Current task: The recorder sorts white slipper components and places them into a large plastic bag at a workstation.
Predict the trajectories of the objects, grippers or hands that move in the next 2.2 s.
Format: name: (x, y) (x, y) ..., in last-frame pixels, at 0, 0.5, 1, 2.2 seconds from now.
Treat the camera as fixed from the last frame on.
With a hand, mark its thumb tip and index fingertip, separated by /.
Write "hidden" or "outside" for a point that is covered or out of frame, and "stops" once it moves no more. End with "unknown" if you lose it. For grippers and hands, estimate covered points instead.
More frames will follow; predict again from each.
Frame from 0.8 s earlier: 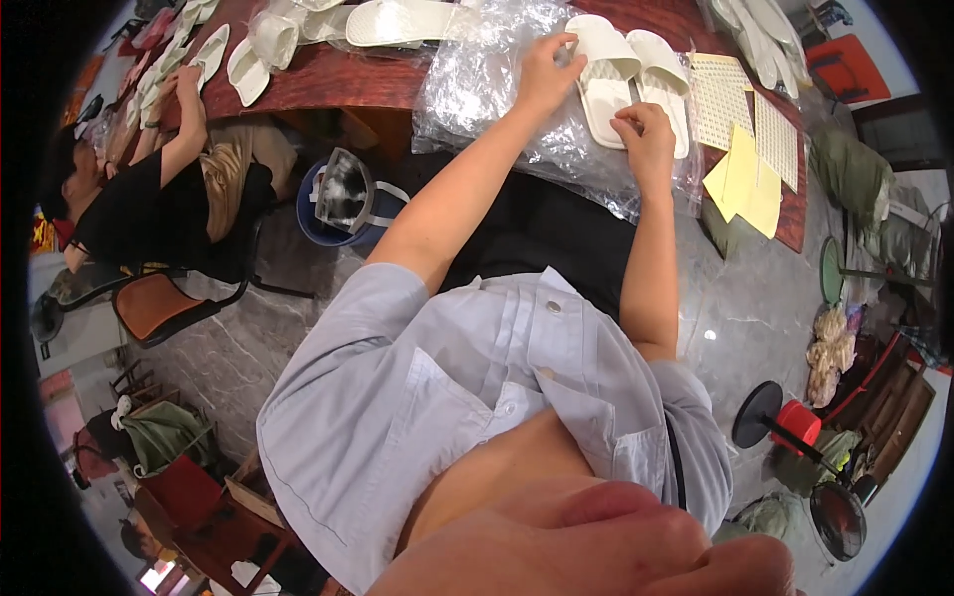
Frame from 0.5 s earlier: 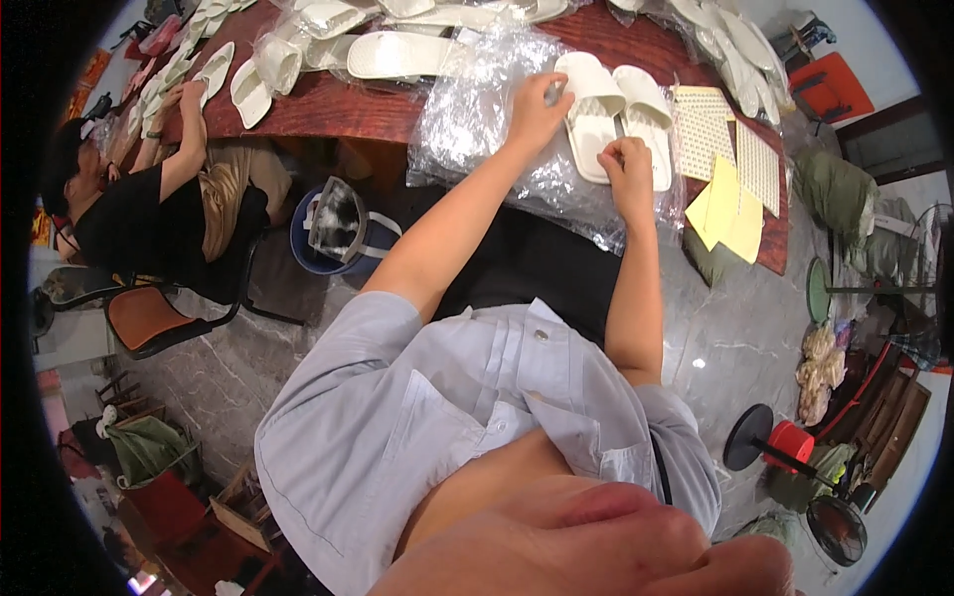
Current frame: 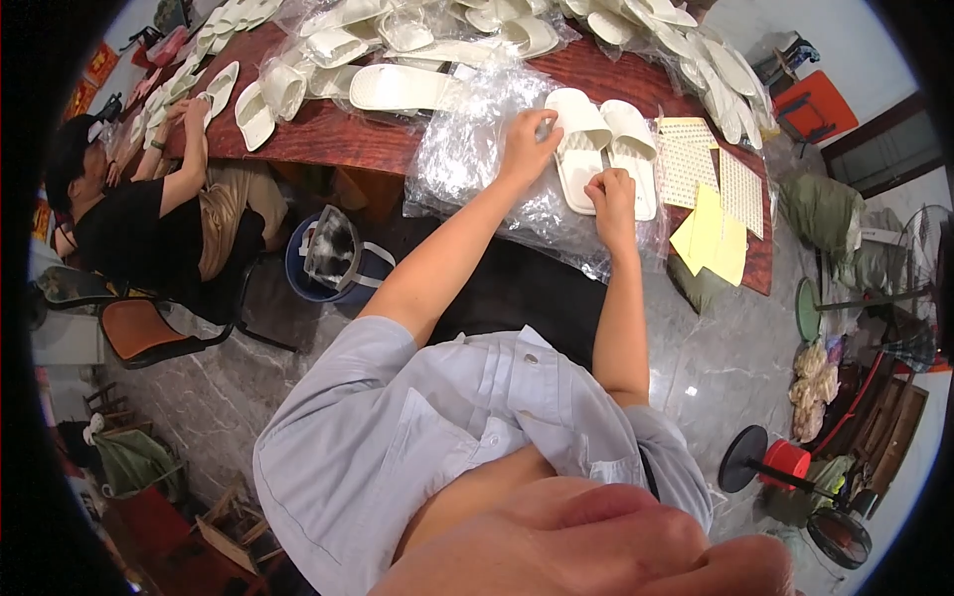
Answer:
pair of white slippers: (602, 149) (602, 149) (602, 149) (545, 84)
left hand: (562, 134)/(555, 117) (562, 133)/(556, 118) (561, 133)/(556, 116) (573, 60)/(564, 40)
right hand: (589, 192)/(594, 188) (586, 204)/(590, 196) (586, 201)/(591, 190) (639, 190)/(637, 179)

